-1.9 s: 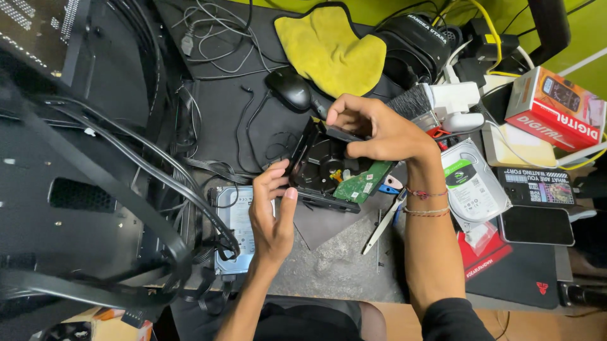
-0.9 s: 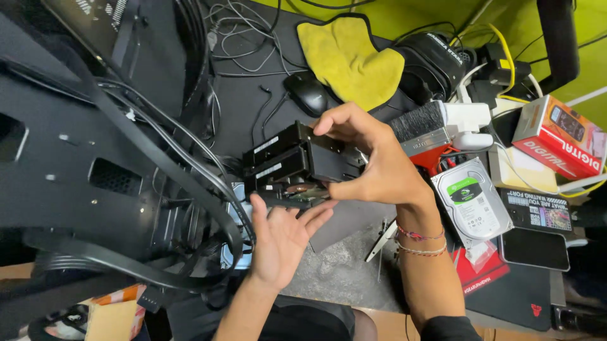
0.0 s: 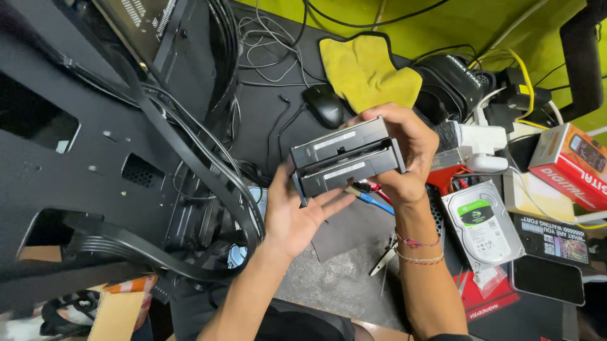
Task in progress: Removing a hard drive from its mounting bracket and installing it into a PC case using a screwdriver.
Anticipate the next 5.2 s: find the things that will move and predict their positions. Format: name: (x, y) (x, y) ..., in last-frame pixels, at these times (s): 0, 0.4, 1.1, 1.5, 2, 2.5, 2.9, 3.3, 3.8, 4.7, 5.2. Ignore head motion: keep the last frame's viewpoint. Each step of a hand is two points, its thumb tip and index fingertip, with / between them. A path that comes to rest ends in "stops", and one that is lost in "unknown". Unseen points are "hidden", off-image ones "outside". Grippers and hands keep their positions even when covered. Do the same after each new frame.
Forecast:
stacked hard drives in black bracket: (345, 159) (316, 206) (294, 183) (283, 188) (283, 200) (327, 212) (322, 166) (308, 161) (296, 192) (314, 186) (283, 189)
left hand: (284, 155)/(317, 155) (291, 162)/(314, 160) (262, 157)/(269, 147) (248, 166)/(239, 151) (245, 184)/(239, 167) (297, 185)/(293, 157) (224, 160)/(266, 135) (249, 181)/(254, 141) (232, 173)/(272, 140) (262, 155)/(282, 139) (268, 219)/(243, 185)
right hand: (362, 179)/(366, 119) (325, 217)/(311, 184) (314, 154)/(302, 129) (305, 163)/(288, 138) (321, 153)/(309, 131) (330, 178)/(314, 168) (331, 120)/(316, 136) (347, 126)/(331, 128) (325, 135)/(306, 131) (331, 125)/(319, 133) (306, 131)/(301, 145)

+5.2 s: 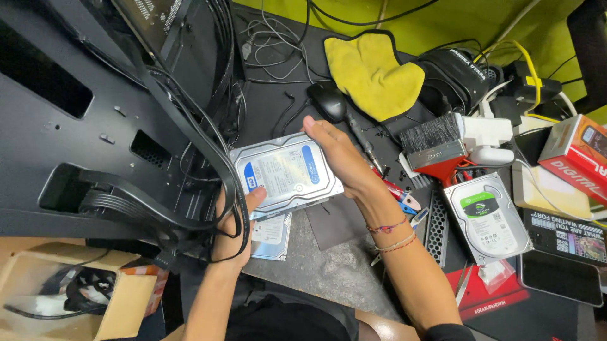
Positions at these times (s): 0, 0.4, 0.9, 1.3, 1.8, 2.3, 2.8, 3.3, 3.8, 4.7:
stacked hard drives in black bracket: (285, 175) (270, 176) (272, 176) (306, 153) (298, 165) (315, 165) (310, 171) (318, 193) (313, 196) (311, 183)
bundle of black power cables: (211, 147) (211, 147) (211, 147) (217, 153) (225, 161) (231, 147) (238, 131) (236, 135) (261, 116) (267, 113)
left hand: (269, 203)/(247, 172) (262, 215)/(222, 172) (273, 226)/(216, 183) (261, 265)/(261, 251) (229, 232)/(217, 226) (252, 193)/(239, 177) (266, 182)/(255, 159) (262, 172)/(254, 169) (279, 135)/(282, 130) (259, 90)/(288, 97)
right hand: (306, 120)/(302, 134) (294, 126)/(300, 145) (295, 126)/(304, 147) (327, 106)/(314, 120) (308, 114)/(305, 133) (327, 111)/(323, 127) (322, 115)/(317, 132) (309, 138)/(307, 146) (305, 145)/(302, 152) (308, 133)/(297, 138)

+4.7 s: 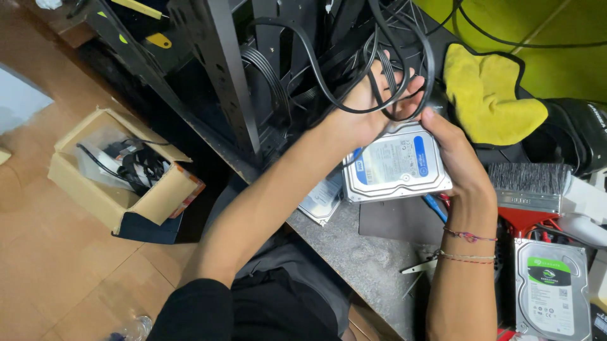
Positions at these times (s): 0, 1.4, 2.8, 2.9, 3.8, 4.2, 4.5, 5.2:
stacked hard drives in black bracket: (395, 163) (328, 136) (431, 163) (437, 163) (463, 171) (441, 174) (413, 172) (390, 173)
bundle of black power cables: (389, 76) (410, 77) (335, 83) (333, 84) (363, 79) (328, 88) stops
left hand: (388, 53)/(411, 73) (408, 79)/(446, 72) (380, 99)/(395, 77) (368, 112)/(381, 90) (398, 197)/(387, 135) (398, 167)/(398, 143) (365, 150)/(362, 143) (364, 149)/(364, 140)
right hand: (421, 111)/(403, 114) (372, 103)/(366, 105) (470, 120)/(462, 117) (475, 121)/(465, 119) (504, 129)/(496, 126) (478, 123)/(466, 124) (450, 118)/(441, 132) (422, 121)/(422, 144)

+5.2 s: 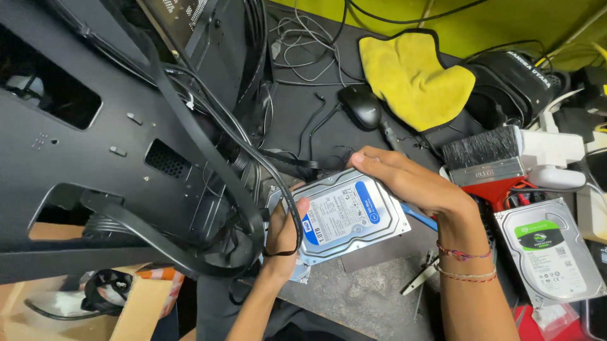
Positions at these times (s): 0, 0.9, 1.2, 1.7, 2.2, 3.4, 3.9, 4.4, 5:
stacked hard drives in black bracket: (343, 214) (347, 221) (352, 226) stops
left hand: (309, 198)/(309, 181) (311, 213)/(303, 185) (330, 221)/(316, 185) (328, 220)/(314, 184) (314, 216)/(318, 185) stops
right hand: (350, 155)/(360, 177) (347, 170)/(348, 188) (346, 182)/(350, 190) (349, 193)/(345, 179) (350, 193)/(351, 183) stops

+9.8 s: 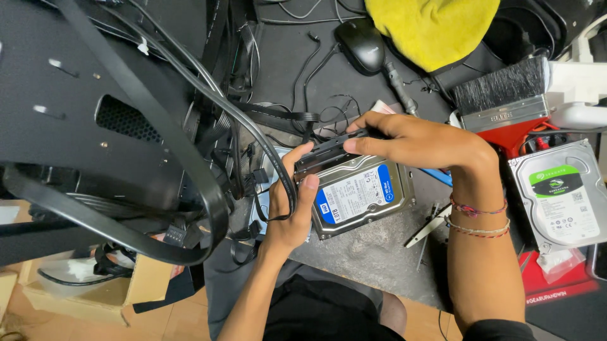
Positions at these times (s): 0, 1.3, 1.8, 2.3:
stacked hard drives in black bracket: (354, 185) (383, 201) (410, 194) (370, 222)
left hand: (311, 179)/(310, 145) (334, 182)/(344, 160) (383, 266)/(353, 152) (362, 303)/(331, 181)
right hand: (349, 145)/(349, 141) (391, 207)/(377, 158) (393, 141)/(407, 152) (374, 179)/(366, 167)

